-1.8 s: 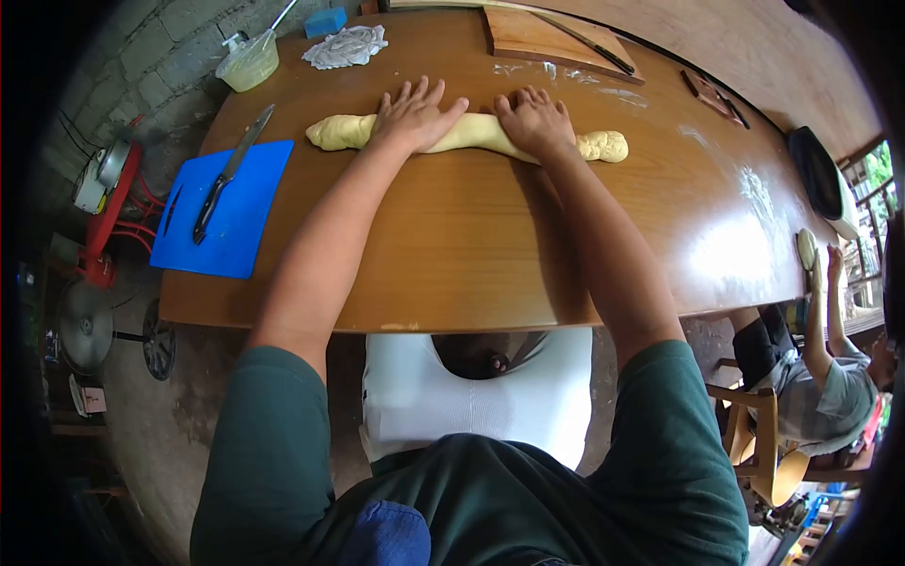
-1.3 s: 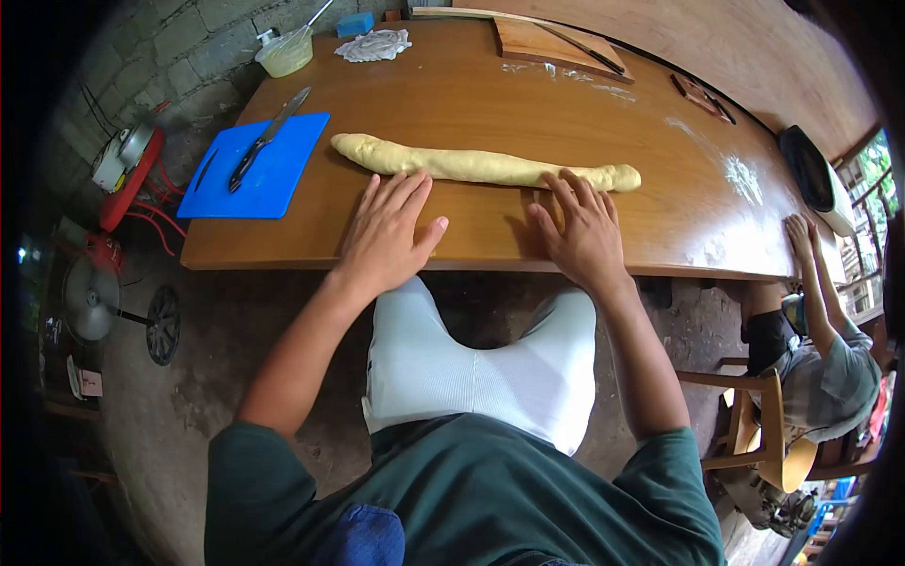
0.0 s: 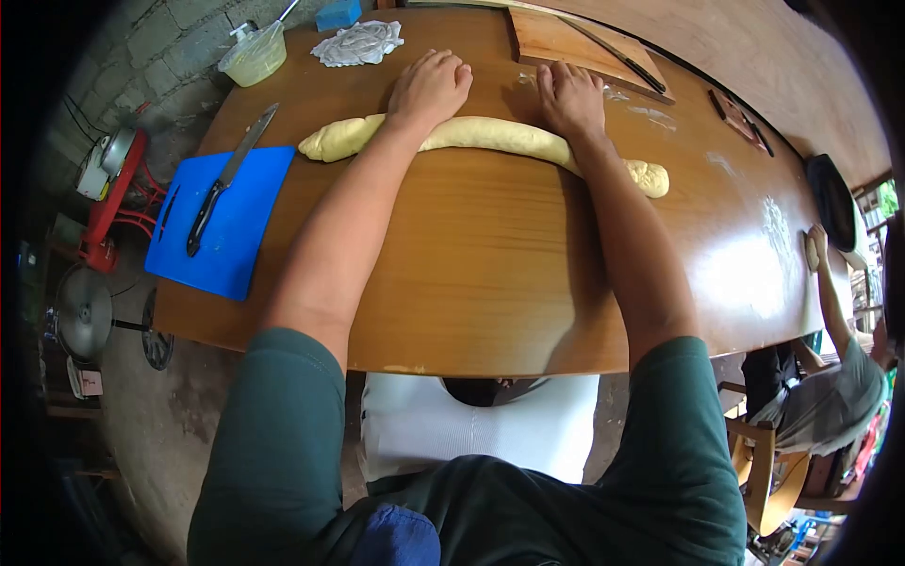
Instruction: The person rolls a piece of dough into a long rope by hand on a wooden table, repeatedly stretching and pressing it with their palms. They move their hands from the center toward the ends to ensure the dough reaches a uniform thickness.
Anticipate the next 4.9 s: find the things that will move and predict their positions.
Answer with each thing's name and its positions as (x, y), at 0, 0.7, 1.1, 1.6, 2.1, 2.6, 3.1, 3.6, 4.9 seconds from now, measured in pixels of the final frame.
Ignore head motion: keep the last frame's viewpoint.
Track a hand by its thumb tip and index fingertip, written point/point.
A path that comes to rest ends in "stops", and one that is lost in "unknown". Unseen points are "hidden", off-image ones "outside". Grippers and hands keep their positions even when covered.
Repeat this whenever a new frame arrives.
long yellow dough rope: (484, 133) (489, 266) (487, 247) (482, 155) (493, 134) (495, 234) (499, 239) (488, 156) (493, 313)
left hand: (468, 71)/(457, 62) (439, 311)/(429, 247) (509, 285)/(500, 221) (486, 116)/(452, 91) (462, 80)/(445, 64) (434, 262)/(414, 198) (498, 262)/(498, 204) (466, 111)/(445, 87) (450, 358)/(445, 289)
right hand: (540, 68)/(554, 73) (561, 315)/(585, 257) (497, 279)/(531, 219) (511, 121)/(562, 107) (550, 79)/(561, 84) (563, 282)/(602, 228) (496, 261)/(541, 201) (536, 112)/(582, 107) (564, 365)/(593, 305)

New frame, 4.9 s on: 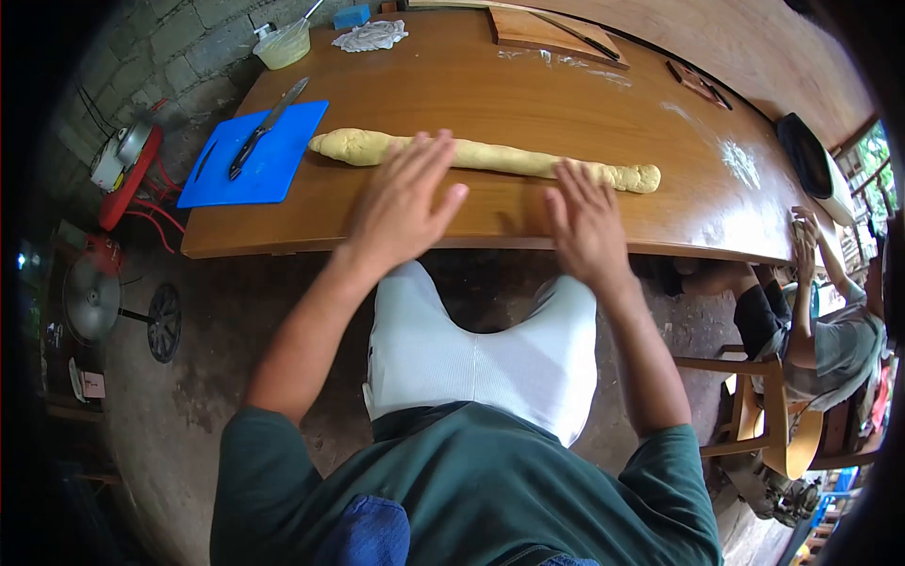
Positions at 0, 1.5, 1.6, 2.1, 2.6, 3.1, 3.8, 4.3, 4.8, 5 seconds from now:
long yellow dough rope: (485, 157) (483, 115) (485, 127) (492, 141) (497, 107) (488, 95) (502, 150) (499, 140) (487, 133) (476, 120)
left hand: (456, 188)/(451, 138) (460, 102)/(445, 78) (453, 132)/(441, 102) (526, 172)/(515, 135) (483, 69)/(461, 56) (468, 46)/(457, 37) (429, 158)/(418, 125) (381, 148)/(370, 122) (592, 150)/(571, 127) (582, 117)/(555, 96)
right hand: (544, 199)/(561, 166) (520, 105)/(544, 97) (524, 139)/(550, 117) (523, 176)/(544, 141) (534, 80)/(567, 77) (544, 51)/(556, 56) (610, 179)/(624, 149) (617, 192)/(623, 167) (569, 162)/(581, 132) (575, 117)/(587, 105)

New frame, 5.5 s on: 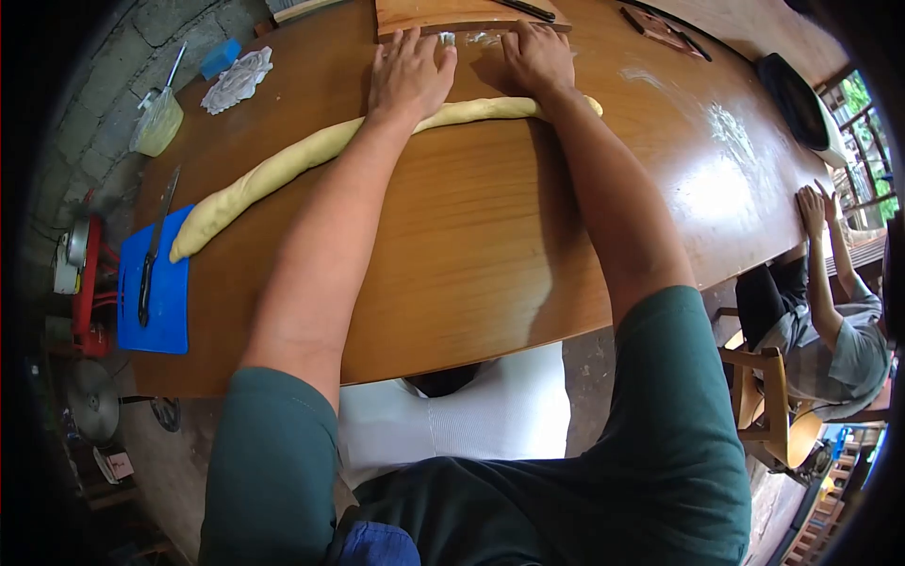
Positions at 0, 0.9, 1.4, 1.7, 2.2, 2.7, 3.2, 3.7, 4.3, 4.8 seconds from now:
long yellow dough rope: (353, 134) (365, 212) (404, 151) (408, 121) (390, 124) (358, 159) (396, 220) (401, 201) (428, 122) (416, 141)
left hand: (454, 51)/(428, 29) (522, 246)/(502, 168) (590, 119)/(549, 90) (567, 58)/(542, 44) (557, 76)/(533, 45) (546, 206)/(573, 160) (374, 261)/(355, 236) (535, 233)/(521, 175) (476, 60)/(459, 42) (471, 113)/(443, 74)
right hand: (508, 33)/(517, 35) (611, 267)/(624, 216) (565, 120)/(576, 97) (555, 66)/(569, 51) (562, 74)/(562, 58) (600, 219)/(606, 197) (704, 210)/(695, 190) (542, 198)/(556, 163) (550, 46)/(562, 46) (602, 113)/(615, 106)

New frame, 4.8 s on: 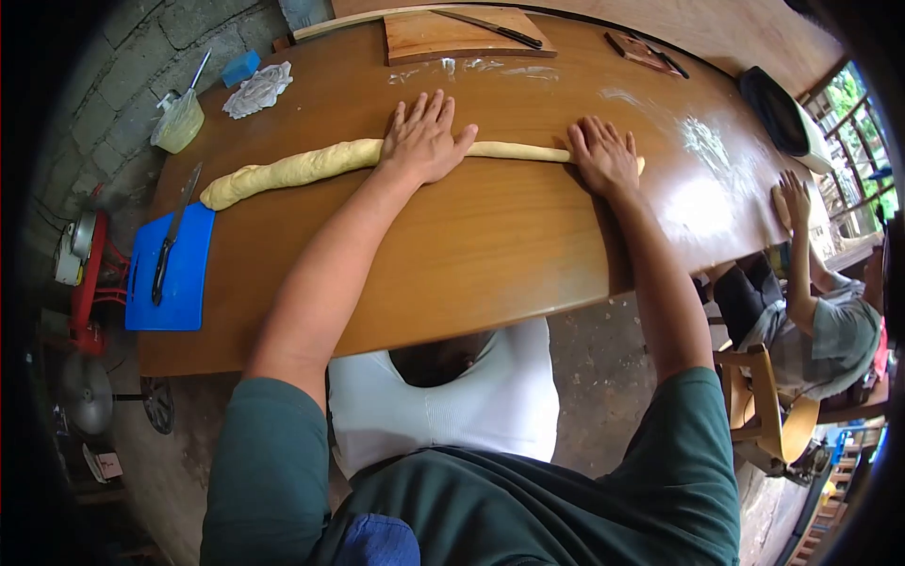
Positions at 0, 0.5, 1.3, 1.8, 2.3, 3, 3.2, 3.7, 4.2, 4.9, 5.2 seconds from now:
long yellow dough rope: (421, 150) (418, 199) (454, 229) (435, 155) (439, 137) (419, 228) (415, 237) (418, 206) (446, 140) (443, 168) (436, 241)
left hand: (467, 127)/(445, 95) (387, 217)/(391, 175) (449, 275)/(445, 213) (450, 132)/(430, 100) (441, 106)/(424, 75) (366, 226)/(353, 190) (375, 265)/(349, 244) (466, 218)/(452, 165) (459, 89)/(441, 61) (452, 174)/(449, 158) (397, 232)/(396, 190)
right hand: (577, 126)/(590, 121) (643, 218)/(647, 202) (582, 230)/(574, 197) (460, 120)/(497, 102) (454, 86)/(465, 72) (506, 252)/(513, 241) (542, 224)/(544, 212) (474, 203)/(502, 168) (469, 92)/(500, 75) (466, 163)/(488, 137) (492, 275)/(509, 249)

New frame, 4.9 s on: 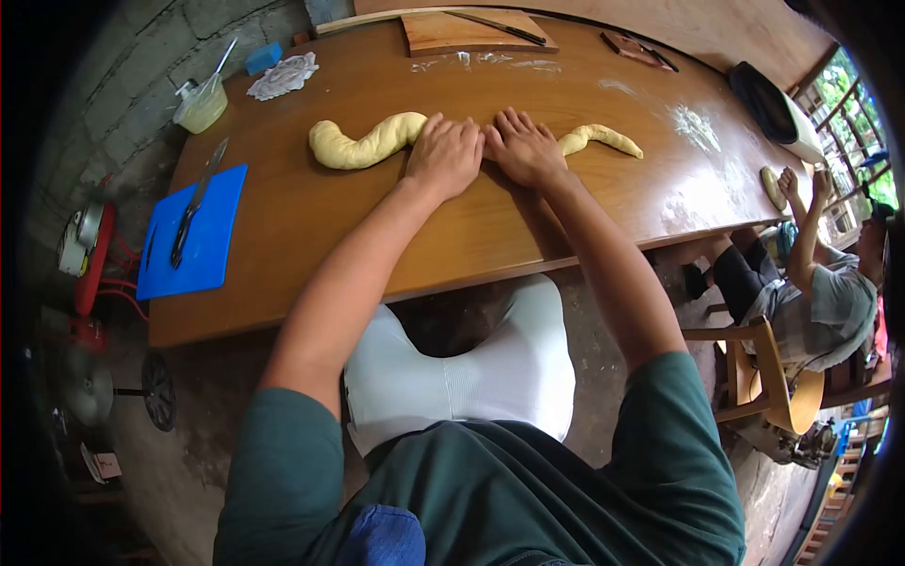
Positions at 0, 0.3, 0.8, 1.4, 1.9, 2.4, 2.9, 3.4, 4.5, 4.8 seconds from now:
long yellow dough rope: (467, 137) (467, 190) (442, 203) (419, 143) (417, 112) (423, 137) (438, 190) (434, 191) (421, 116) (424, 133)
left hand: (477, 141)/(473, 128) (432, 181)/(433, 143) (345, 216)/(344, 168) (420, 119)/(406, 99) (417, 62)/(408, 59) (426, 126)/(405, 105) (361, 205)/(351, 172) (360, 224)/(348, 195) (412, 69)/(400, 50) (424, 86)/(413, 80)
right hand: (487, 133)/(504, 115) (516, 220)/(530, 199) (524, 213)/(518, 185) (429, 116)/(451, 102) (427, 56)/(437, 54) (442, 130)/(459, 115) (523, 192)/(535, 185) (569, 185)/(579, 173) (421, 62)/(435, 64) (424, 80)/(434, 84)

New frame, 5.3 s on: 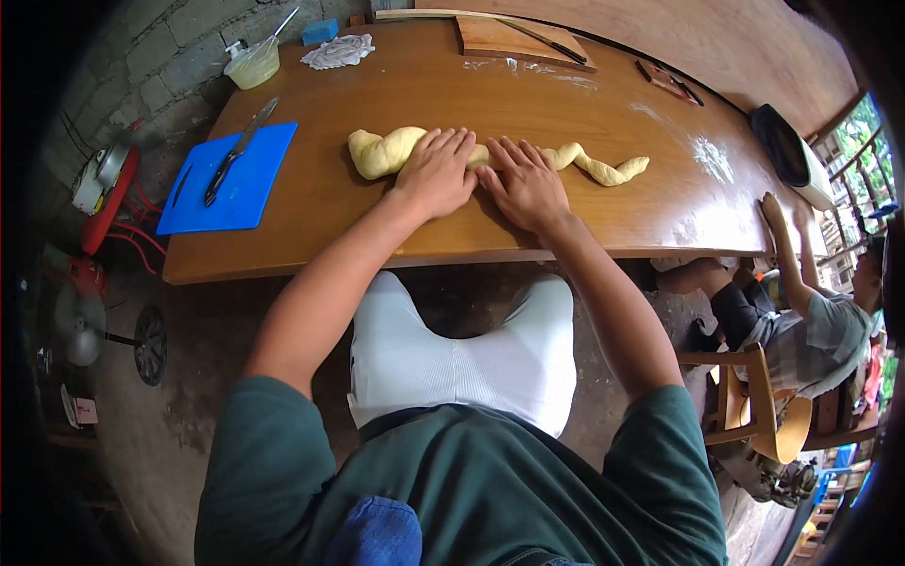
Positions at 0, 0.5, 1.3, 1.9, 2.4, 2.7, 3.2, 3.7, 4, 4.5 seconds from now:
long yellow dough rope: (481, 154) (469, 151) (471, 113) (478, 144) (487, 161) (487, 137) (481, 113) (491, 144) (483, 138) (490, 174)
left hand: (469, 167)/(463, 137) (477, 145)/(474, 113) (480, 68)/(471, 60) (474, 129)/(465, 107) (500, 167)/(495, 143) (500, 109)/(476, 87) (491, 60)/(484, 43) (491, 97)/(480, 75) (495, 134)/(469, 107) (449, 180)/(458, 144)
right hand: (485, 170)/(495, 143) (471, 135)/(481, 121) (480, 60)/(489, 64) (478, 124)/(489, 114) (498, 165)/(499, 148) (488, 111)/(506, 95) (483, 71)/(493, 60) (486, 105)/(497, 97) (482, 134)/(498, 115) (539, 185)/(544, 155)

